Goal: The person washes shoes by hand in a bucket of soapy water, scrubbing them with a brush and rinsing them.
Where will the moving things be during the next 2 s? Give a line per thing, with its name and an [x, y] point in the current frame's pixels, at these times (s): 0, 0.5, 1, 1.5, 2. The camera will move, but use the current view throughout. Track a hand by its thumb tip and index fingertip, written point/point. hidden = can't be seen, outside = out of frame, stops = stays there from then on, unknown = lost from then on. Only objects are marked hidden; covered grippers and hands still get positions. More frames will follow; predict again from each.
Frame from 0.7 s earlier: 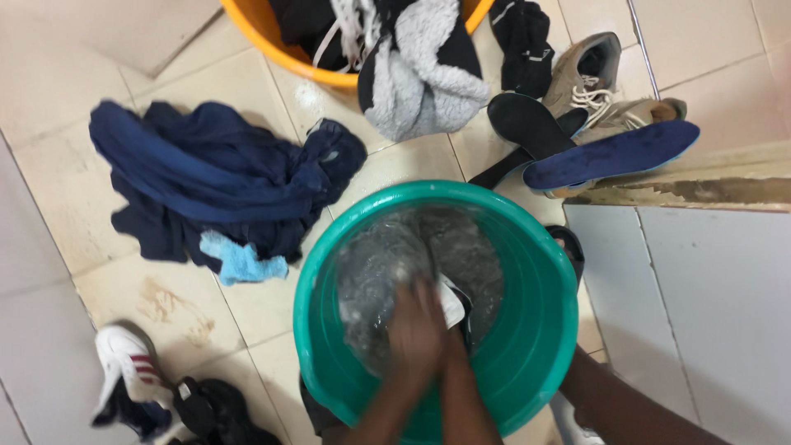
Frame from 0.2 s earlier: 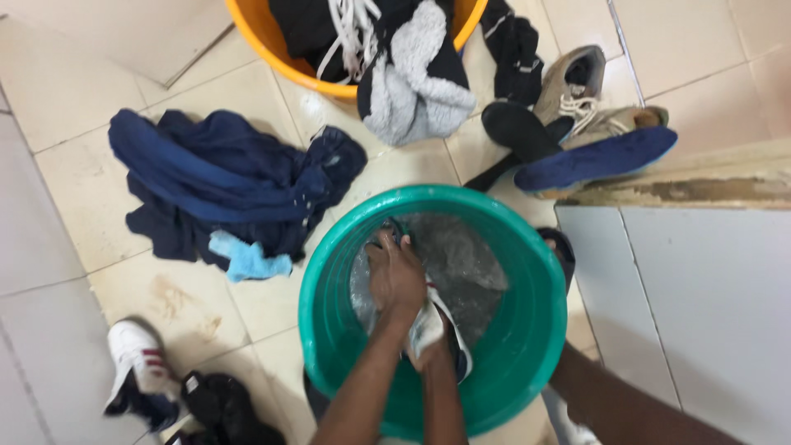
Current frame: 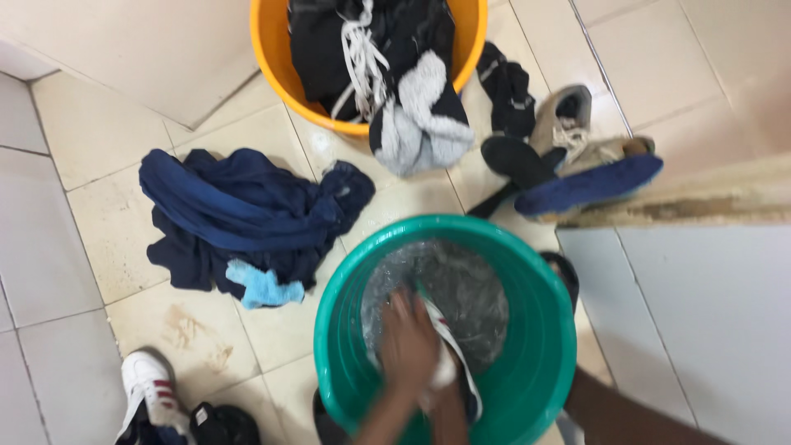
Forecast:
white sneaker with red stripes: [449, 356] [448, 330] [419, 321] [432, 324] [441, 332]
small green scrubbing brush: [412, 290] [450, 340] [440, 342] [429, 345] [429, 256]
left hand: [427, 307]/[410, 280] [439, 320]/[421, 300] [399, 347]/[391, 324] [439, 349]/[429, 307] [443, 291]/[432, 281]
right hand: [417, 323]/[413, 310] [457, 326]/[453, 309] [435, 318]/[429, 306] [461, 325]/[437, 314] [459, 323]/[442, 328]

